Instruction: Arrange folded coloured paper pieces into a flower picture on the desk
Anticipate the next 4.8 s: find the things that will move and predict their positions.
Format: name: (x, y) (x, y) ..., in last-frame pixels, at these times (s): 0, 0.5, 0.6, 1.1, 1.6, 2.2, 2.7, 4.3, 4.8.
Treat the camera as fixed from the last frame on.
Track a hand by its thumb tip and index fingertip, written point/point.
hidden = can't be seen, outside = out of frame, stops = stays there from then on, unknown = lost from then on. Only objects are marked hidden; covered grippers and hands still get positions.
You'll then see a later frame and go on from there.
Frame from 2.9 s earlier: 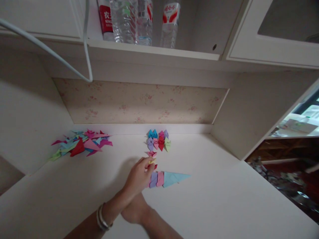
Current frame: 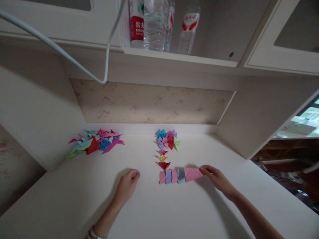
left hand: (139, 173)/(140, 175) (139, 173)/(140, 176) (139, 173)/(140, 176) (138, 173)/(140, 177) (138, 174)/(140, 177) (139, 174)/(141, 177) (139, 175)/(141, 177) (83, 142)/(81, 144) (85, 140)/(81, 143)
right hand: (201, 168)/(200, 173) (194, 170)/(194, 171) (194, 171)/(194, 170) (200, 169)/(199, 169) (155, 179)/(159, 191) (143, 187)/(148, 195) (143, 186)/(148, 195) (144, 181)/(149, 191) (144, 182)/(148, 192)

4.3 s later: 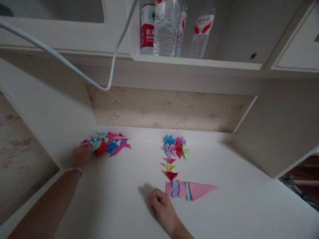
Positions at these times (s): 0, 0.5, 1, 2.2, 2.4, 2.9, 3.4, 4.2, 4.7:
right hand: (148, 193)/(153, 204) (148, 193)/(153, 205) (149, 191)/(152, 202) (154, 189)/(149, 185) (154, 189)/(149, 184) (154, 190)/(149, 185) (154, 190)/(150, 185) (155, 189)/(151, 183) (156, 188)/(150, 183)

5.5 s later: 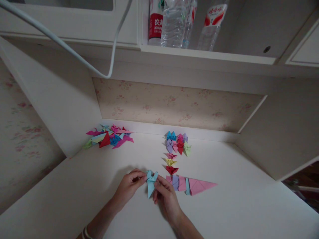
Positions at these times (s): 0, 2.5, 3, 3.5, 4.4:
light blue paper butterfly: (151, 181) (197, 134) (192, 141) (189, 139) (189, 139)
left hand: (147, 177)/(148, 180) (195, 133)/(197, 133) (192, 139)/(194, 138) (188, 130)/(190, 130) (142, 180)/(140, 178)

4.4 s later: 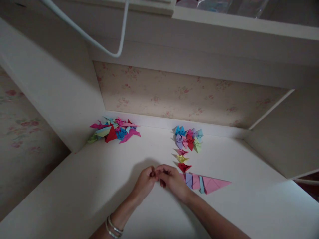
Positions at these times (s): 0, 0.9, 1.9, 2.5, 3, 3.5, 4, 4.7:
bright blue paper boat: (122, 134) (122, 136) (163, 173) (165, 172) (167, 171) (166, 169) (166, 171) (168, 170)
right hand: (156, 172)/(154, 174) (125, 140)/(123, 141) (173, 178)/(168, 177) (173, 177)/(170, 176) (175, 175)/(171, 177) (175, 175)/(171, 174) (173, 177)/(170, 180) (175, 175)/(172, 179)

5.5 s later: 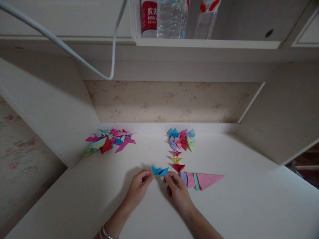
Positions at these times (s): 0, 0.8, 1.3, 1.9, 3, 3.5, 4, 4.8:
bright blue paper boat: (160, 171) (170, 166) (176, 163) (189, 154) (186, 154) stops
left hand: (154, 174)/(154, 179) (156, 176)/(156, 180) (156, 176)/(157, 179) (155, 177)/(156, 180) (156, 178)/(157, 181) (139, 156)/(141, 157) (128, 143)/(127, 141) (126, 144)/(128, 140)

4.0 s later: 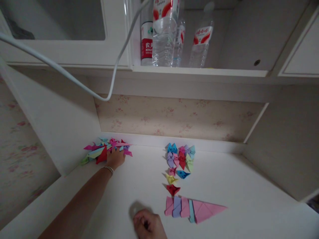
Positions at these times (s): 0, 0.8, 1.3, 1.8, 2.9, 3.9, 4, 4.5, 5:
light blue paper boat: hidden hidden hidden hidden (148, 195) (149, 193) (149, 193) (148, 195) (142, 180)
right hand: (132, 219)/(131, 225) (131, 220)/(132, 226) (132, 220)/(131, 225) (131, 222)/(130, 229) (154, 196)/(152, 198) (156, 195)/(155, 200) (156, 196)/(154, 199) (155, 196)/(152, 198) (144, 207)/(140, 209)

